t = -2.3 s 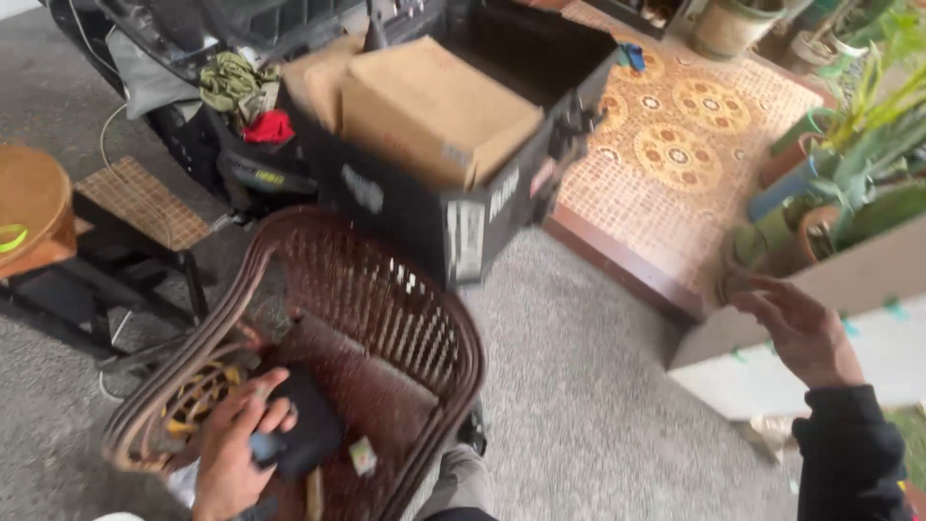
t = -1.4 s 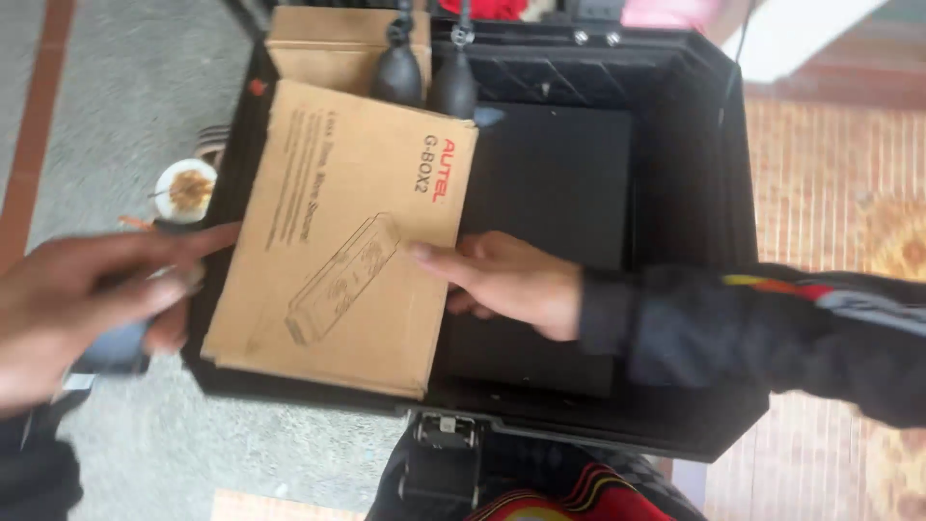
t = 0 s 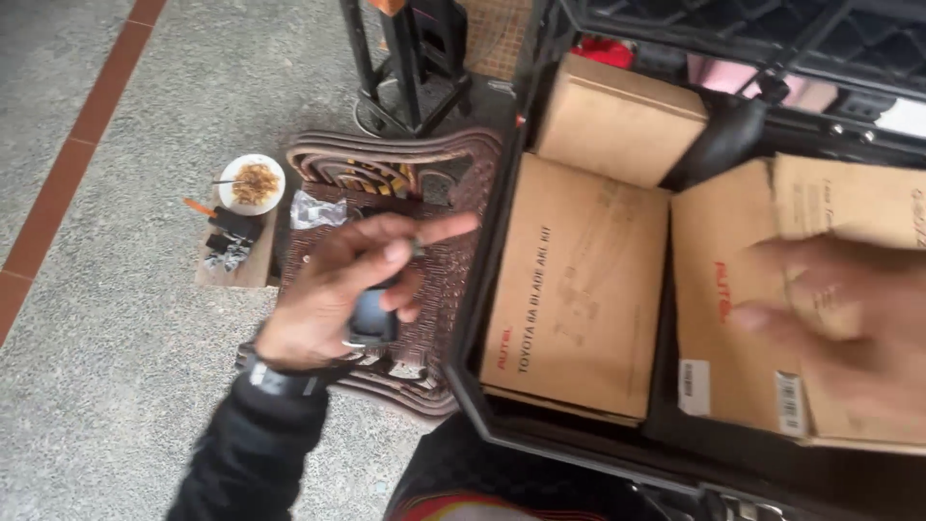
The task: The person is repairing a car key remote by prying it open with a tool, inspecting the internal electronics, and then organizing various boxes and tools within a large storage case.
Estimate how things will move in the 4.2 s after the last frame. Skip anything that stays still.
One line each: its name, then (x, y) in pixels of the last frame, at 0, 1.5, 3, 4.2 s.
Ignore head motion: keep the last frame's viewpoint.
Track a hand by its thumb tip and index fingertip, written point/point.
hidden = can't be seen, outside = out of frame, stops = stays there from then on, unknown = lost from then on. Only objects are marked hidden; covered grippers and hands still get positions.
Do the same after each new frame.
black car key remote: (372, 311) (380, 342) (382, 215) outside
Autel G-BOX2 cardboard box: (825, 297) (780, 245) stops
Autel Toyota blade kit cardboard box: (576, 289) (593, 289) (915, 259) (877, 247)
blue plastic tool case: hidden hidden (592, 296) (571, 290)
left hand: (401, 256)/(420, 244) (382, 292)/(397, 291) (434, 154)/(442, 148) outside
right hand: (693, 325)/(680, 271) (625, 332)/(608, 326) (632, 297)/(595, 219) (617, 334)/(570, 285)

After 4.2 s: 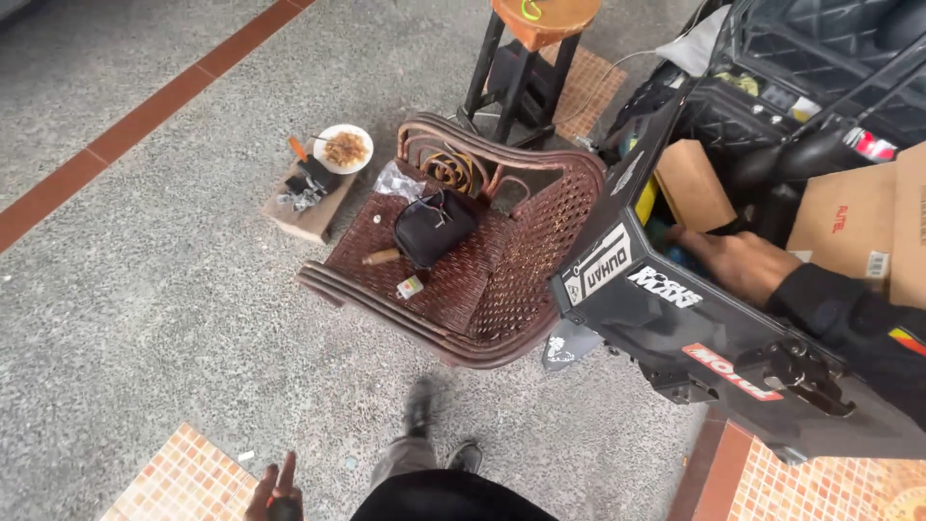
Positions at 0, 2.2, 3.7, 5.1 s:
black car key remote: (285, 509) outside outside hidden
blue plastic tool case: (666, 239) outside outside outside
left hand: (272, 462)/(290, 450) outside outside (603, 1)/(602, 2)
right hand: (692, 281)/(661, 240) outside outside outside/(582, 18)

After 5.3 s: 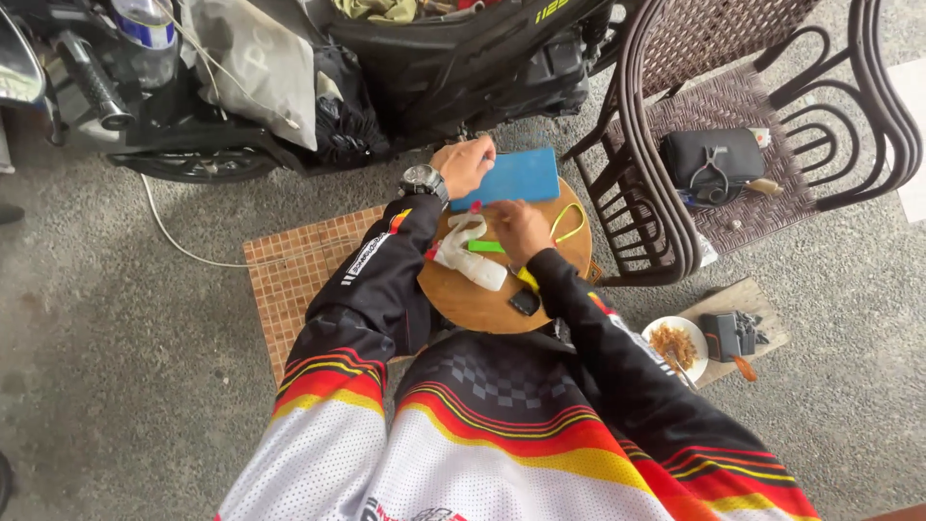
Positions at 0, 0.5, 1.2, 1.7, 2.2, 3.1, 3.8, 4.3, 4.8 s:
black car key remote: hidden hidden hidden hidden (465, 284) (486, 271) (509, 266) (541, 262) (538, 262)
blue plastic tool case: (509, 177) (485, 198) (514, 203) stops
metal tweezers: hidden hidden (509, 212) (509, 212) (515, 211) (494, 210) (511, 192) (579, 216) (609, 252)
left hand: (491, 159)/(488, 157) (497, 251)/(501, 242) (501, 259)/(500, 246) (508, 243)/(509, 238) (474, 235)/(478, 232) (488, 223)/(496, 212) (498, 205)/(509, 194) (508, 199)/(519, 185) (509, 205)/(514, 189)
right hand: (497, 215)/(493, 203) (515, 229)/(506, 180) (531, 144)/(545, 130) (540, 216)/(543, 216) (539, 201)/(544, 196) (541, 232)/(538, 189) (563, 197)/(549, 185) (569, 212)/(573, 186) (605, 237)/(602, 220)

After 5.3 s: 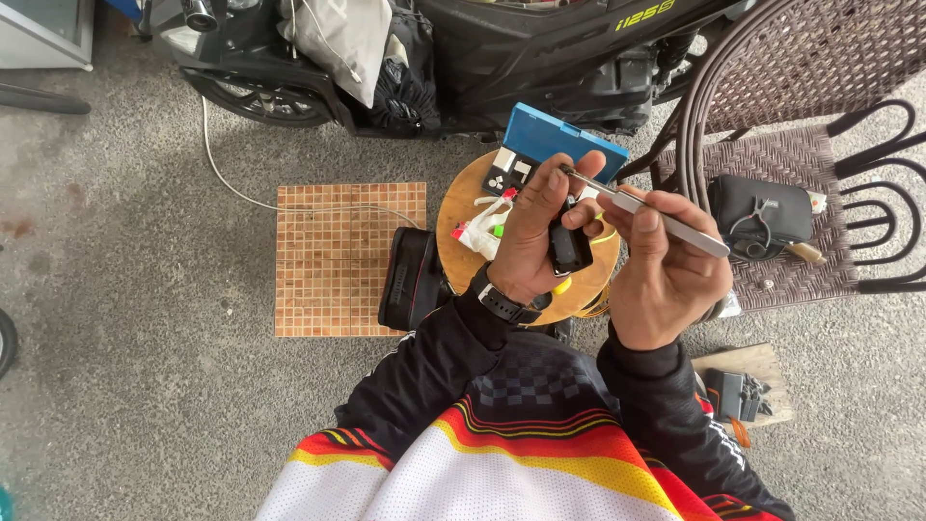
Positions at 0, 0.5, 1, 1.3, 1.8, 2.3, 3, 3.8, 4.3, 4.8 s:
black car key remote: (569, 245) (574, 249) (521, 210) (512, 212) (516, 227) (565, 245) (524, 113) (550, 247) (557, 247) (572, 226)
metal tweezers: (651, 216) (650, 217) (652, 273) (624, 277) (617, 242) (619, 212) (730, 273) (722, 305) (692, 292) (737, 261)
left hand: (557, 179)/(568, 162) (553, 181)/(581, 161) (496, 178)/(509, 165) (494, 177)/(500, 163) (498, 194)/(509, 183) (540, 198)/(560, 229) (468, 112)/(502, 70) (594, 198)/(612, 191) (592, 201)/(600, 202) (563, 176)/(577, 170)
right hand: (648, 209)/(646, 200) (653, 213)/(651, 206) (650, 256)/(649, 252) (629, 258)/(629, 258) (605, 236)/(601, 225) (591, 202)/(589, 203) (733, 233)/(719, 258) (701, 292)/(696, 287) (684, 307)/(673, 293) (680, 226)/(691, 212)

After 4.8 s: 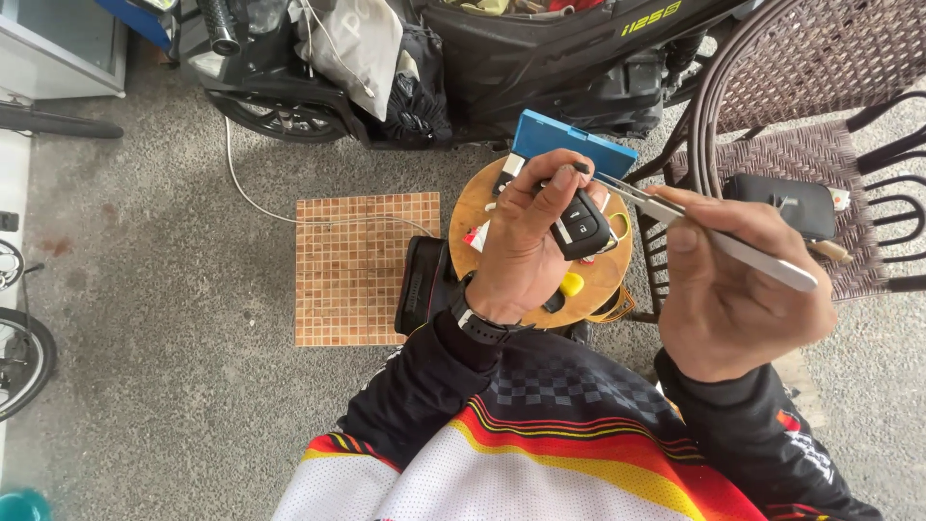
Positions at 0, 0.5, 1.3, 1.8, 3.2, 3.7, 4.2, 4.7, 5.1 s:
black car key remote: (577, 223) (574, 219) (539, 156) (546, 155) (552, 146) (555, 142) (562, 147) (567, 151) (558, 145)
metal tweezers: (709, 234) (697, 218) (674, 201) (630, 181) (594, 186) (612, 195) (618, 184) (612, 193) (602, 191)
left hand: (566, 175)/(580, 170) (565, 172)/(580, 166) (490, 129)/(537, 118) (488, 129)/(537, 113) (489, 121)/(539, 97) (492, 117)/(545, 94) (497, 119)/(550, 98) (503, 126)/(552, 108) (495, 123)/(549, 102)
right hand: (680, 218)/(691, 204) (670, 201)/(680, 191) (641, 182)/(659, 176) (598, 168)/(609, 166) (561, 171)/(578, 165) (578, 178)/(592, 172) (580, 166)/(596, 165) (581, 178)/(591, 174) (573, 189)/(589, 167)

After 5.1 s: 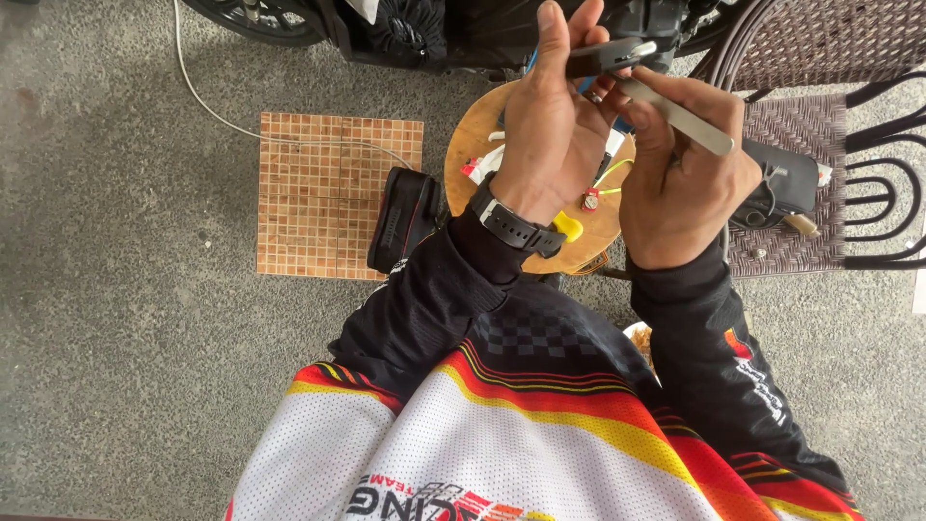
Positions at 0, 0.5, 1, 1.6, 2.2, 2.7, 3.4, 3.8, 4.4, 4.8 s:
black car key remote: (608, 58) (600, 60) (615, 25) (625, 24) (618, 31) (620, 23) (614, 33) (618, 28) (582, 27) (548, 16)
metal tweezers: (671, 113) (708, 126) (698, 124) (702, 91) (696, 88) (716, 92) (689, 88) (690, 85) (741, 126) (715, 118)
left hand: (542, 15)/(603, 3) (534, 12)/outside outside outside outside/(600, 11) outside outside/(598, 7) outside/(606, 4) outside outside
right hand: (641, 105)/(658, 83) (681, 113)/(703, 98) (676, 100)/(696, 103) (667, 59)/(678, 57) (654, 55)/(661, 57) (682, 56)/(693, 59) (655, 58)/(665, 54) (656, 54)/(664, 51) (727, 109)/(742, 107) (702, 109)/(722, 103)

